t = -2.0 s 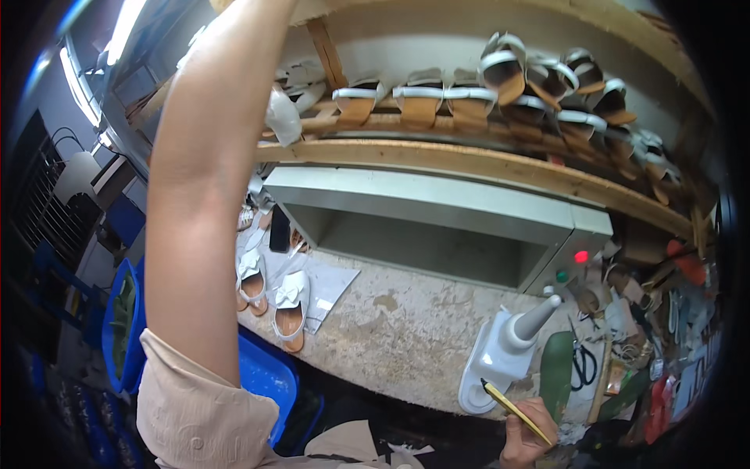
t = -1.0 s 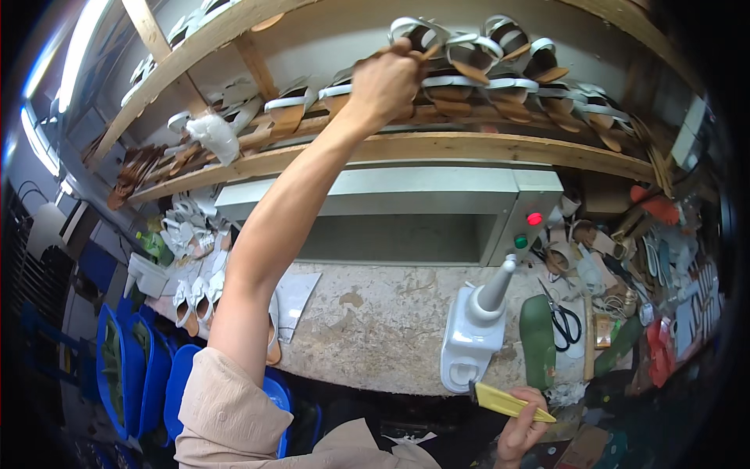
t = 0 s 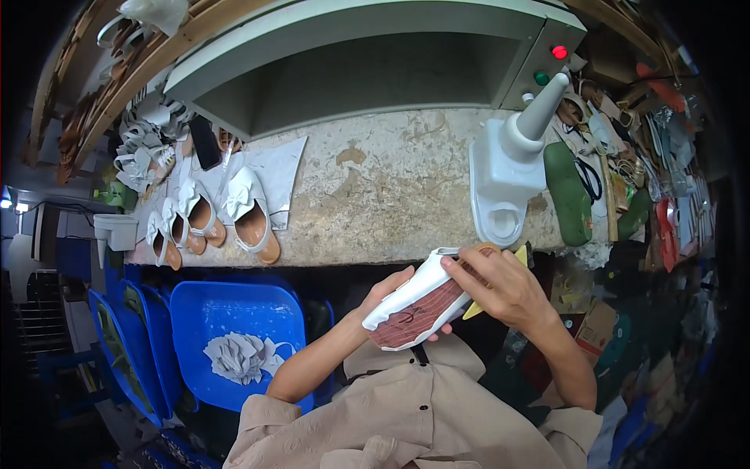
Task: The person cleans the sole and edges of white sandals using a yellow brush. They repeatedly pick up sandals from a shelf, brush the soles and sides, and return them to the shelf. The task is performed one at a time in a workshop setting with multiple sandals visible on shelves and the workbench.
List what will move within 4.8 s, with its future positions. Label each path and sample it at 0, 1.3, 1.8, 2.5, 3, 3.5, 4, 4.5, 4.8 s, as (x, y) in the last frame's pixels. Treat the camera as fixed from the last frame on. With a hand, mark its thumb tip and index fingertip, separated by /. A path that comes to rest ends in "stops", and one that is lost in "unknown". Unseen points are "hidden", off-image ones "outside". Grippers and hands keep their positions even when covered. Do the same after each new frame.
white slingback sandal with bow: (422, 300) (414, 275) (420, 272) (418, 264) (420, 275) (419, 278) (417, 277) (417, 270) (415, 268)
yellow brush: (497, 284) (530, 220) (493, 248) (498, 262) (492, 281) (496, 287) (488, 267) (469, 288) (469, 299)
left hand: (408, 265)/(455, 283) (390, 276)/(422, 259) (428, 304)/(434, 262) (426, 299)/(430, 256) (428, 305)/(433, 258) (429, 304)/(436, 259) (419, 296)/(429, 257) (415, 283)/(421, 249) (410, 276)/(416, 250)
right hand: (482, 285)/(464, 256) (528, 222)/(524, 218) (498, 256)/(501, 235) (498, 273)/(508, 253) (493, 285)/(496, 282) (495, 289)/(499, 283) (487, 273)/(496, 256) (460, 294)/(474, 280) (463, 306)/(475, 293)

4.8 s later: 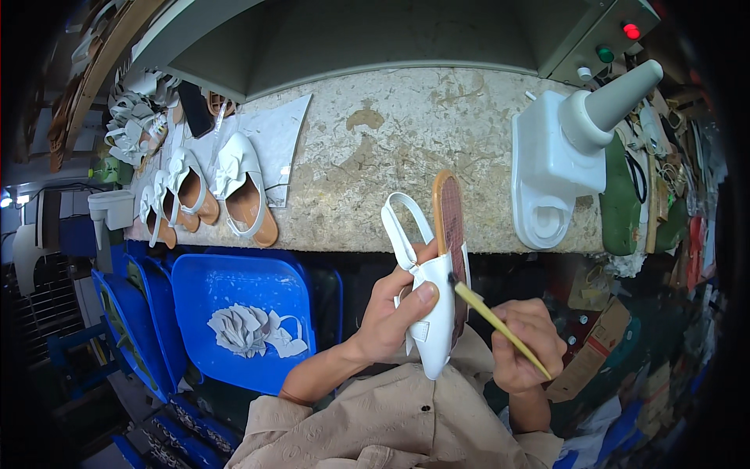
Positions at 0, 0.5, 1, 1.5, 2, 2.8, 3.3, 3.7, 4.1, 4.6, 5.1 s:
white slingback sandal with bow: (436, 278) (434, 274) (435, 268) (434, 264) (435, 264) (403, 264) (422, 269) (420, 260) (428, 257) stops
yellow brush: (499, 326) (485, 320) (490, 325) (474, 371) (495, 360) (573, 232) (504, 287) (492, 310) (491, 346) (491, 348) (493, 359)
left hand: (428, 287)/(437, 247) (422, 278)/(436, 242) (413, 260)/(442, 249) (412, 254)/(447, 239) (409, 245)/(438, 242) (355, 259)/(408, 240) (391, 275)/(405, 243) (407, 269)/(413, 234) (418, 245)/(427, 241) (422, 234)/(433, 232) (420, 233)/(433, 227)
right hand: (489, 331)/(508, 321) (476, 342)/(489, 325) (487, 338)/(494, 329) (474, 378)/(479, 371) (487, 350)/(487, 345) (574, 237)/(572, 224) (515, 290)/(517, 264) (492, 317)/(506, 298) (482, 354)/(504, 342) (486, 363)/(493, 358) (494, 370)/(502, 365)

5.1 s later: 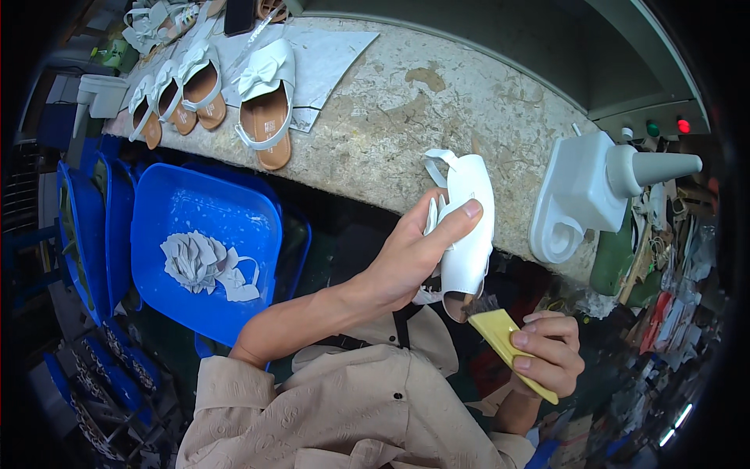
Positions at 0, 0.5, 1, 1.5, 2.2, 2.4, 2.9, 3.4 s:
white slingback sandal with bow: (468, 232) (466, 228) (469, 222) (484, 248) (475, 242) (475, 239) (469, 239) (474, 254)
yellow brush: (511, 348) (545, 313) (534, 337) (552, 318) (586, 331) (583, 339) (594, 304) (575, 324)
left hand: (474, 204)/(473, 204) (472, 206)/(470, 202) (473, 203)/(472, 188) (457, 281)/(499, 229) (467, 286)/(514, 250) (463, 281)/(512, 251) (463, 289)/(505, 266) (459, 300)/(511, 251)
right hand: (509, 360)/(519, 356) (540, 315)/(555, 297) (512, 313)/(519, 298) (525, 296)/(536, 298) (575, 343)/(590, 324) (577, 347)/(589, 332) (601, 307)/(602, 281) (574, 335)/(582, 319)

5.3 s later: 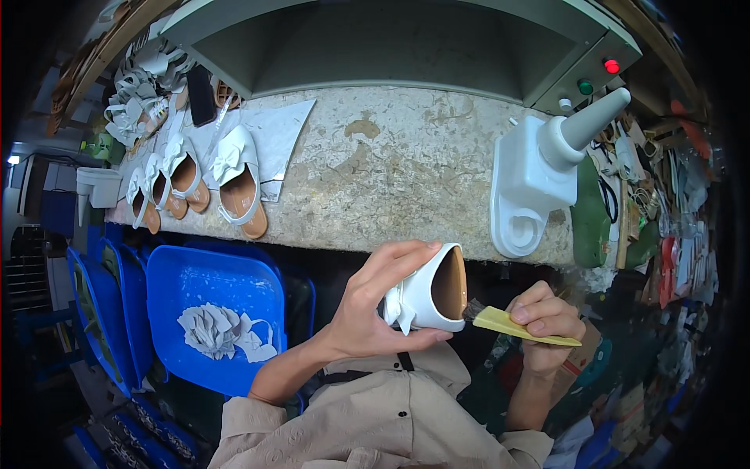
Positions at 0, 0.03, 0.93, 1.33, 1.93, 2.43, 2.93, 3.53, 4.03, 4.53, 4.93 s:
white slingback sandal with bow: (427, 288) (427, 288) (419, 278) (416, 281) (386, 283) (421, 291) (420, 292) (414, 283) (419, 285) (413, 279) (418, 279)
yellow brush: (521, 326) (524, 327) (456, 350) (450, 339) (546, 241) (512, 257) (494, 280) (488, 287) (486, 274) (489, 284) (486, 288)
left hand: (438, 332)/(434, 246) (438, 333)/(435, 246) (426, 318)/(419, 254) (397, 290)/(408, 249) (346, 269)/(372, 256) (412, 281)/(421, 255) (413, 289)/(415, 256) (408, 283)/(406, 242) (407, 288)/(411, 242) (404, 276)/(406, 243) (412, 274)/(411, 239)
right hand: (517, 331)/(528, 327) (518, 332)/(529, 327) (444, 364)/(456, 357) (445, 348)/(452, 339) (547, 248)/(546, 236) (515, 259)/(517, 238) (491, 288)/(502, 272) (487, 292)/(496, 272) (493, 272)/(490, 253) (494, 286)/(500, 266) (480, 293)/(494, 277)

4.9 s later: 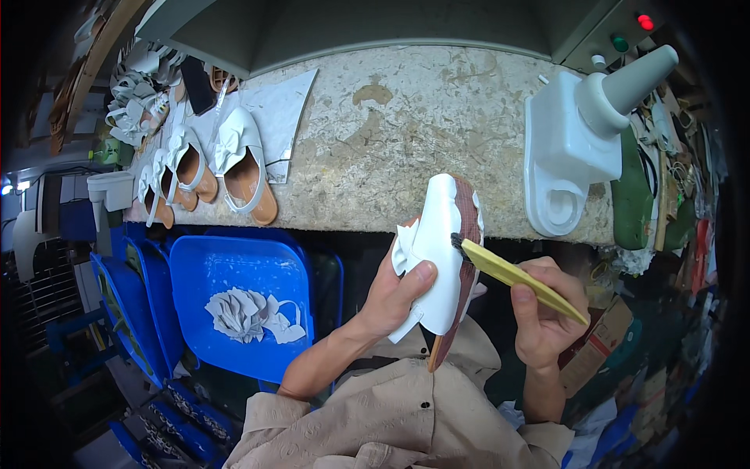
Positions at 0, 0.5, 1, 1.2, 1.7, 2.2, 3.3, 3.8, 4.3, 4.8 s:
white slingback sandal with bow: (443, 266) (445, 264) (444, 259) (442, 259) (438, 255) (438, 254) (428, 238) (430, 238) (433, 232) (436, 208)
yellow brush: (520, 280) (529, 299) (503, 317) (509, 328) (503, 314) (512, 331) (485, 340) (518, 341) (522, 332) (533, 327)
left hand: (435, 262)/(435, 218) (436, 258)/(438, 214) (427, 242)/(443, 225) (424, 236)/(443, 225) (425, 237)/(435, 221) (424, 232)/(435, 216) (420, 220)/(420, 202) (428, 226)/(414, 195) (436, 221)/(412, 184) (445, 185)/(416, 156)
right hand: (513, 286)/(531, 268) (516, 298)/(535, 292) (485, 328)/(505, 325) (499, 328)/(521, 320) (492, 316)/(512, 306) (502, 333)/(522, 325) (478, 346)/(491, 337) (513, 341)/(524, 329) (515, 332)/(527, 321) (524, 328)/(543, 323)

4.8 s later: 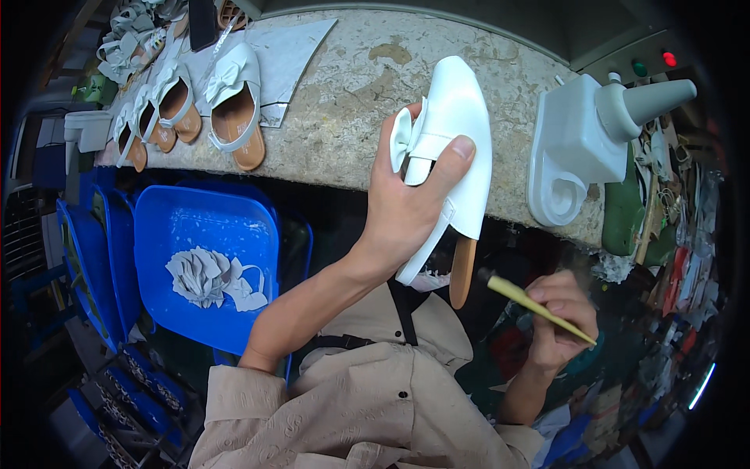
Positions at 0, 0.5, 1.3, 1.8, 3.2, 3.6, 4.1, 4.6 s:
white slingback sandal with bow: (452, 170) (456, 161) (459, 150) (458, 153) (458, 190) (451, 180) (446, 184) (452, 195)
yellow brush: (538, 307) (542, 308) (529, 309) (524, 294) (554, 285) (527, 294) (512, 299) (545, 283)
left hand: (473, 145)/(435, 116) (468, 119)/(436, 107) (459, 107)/(437, 103) (451, 108)/(455, 122) (468, 147)/(468, 137) (455, 136)/(449, 127) (448, 144)/(450, 142) (457, 161)/(463, 149)
right hand: (529, 307)/(548, 304) (536, 310)/(554, 299) (531, 328)/(536, 312) (517, 316)/(524, 299) (557, 304)/(578, 272) (516, 311)/(549, 293) (513, 296)/(524, 298) (547, 287)/(565, 262)

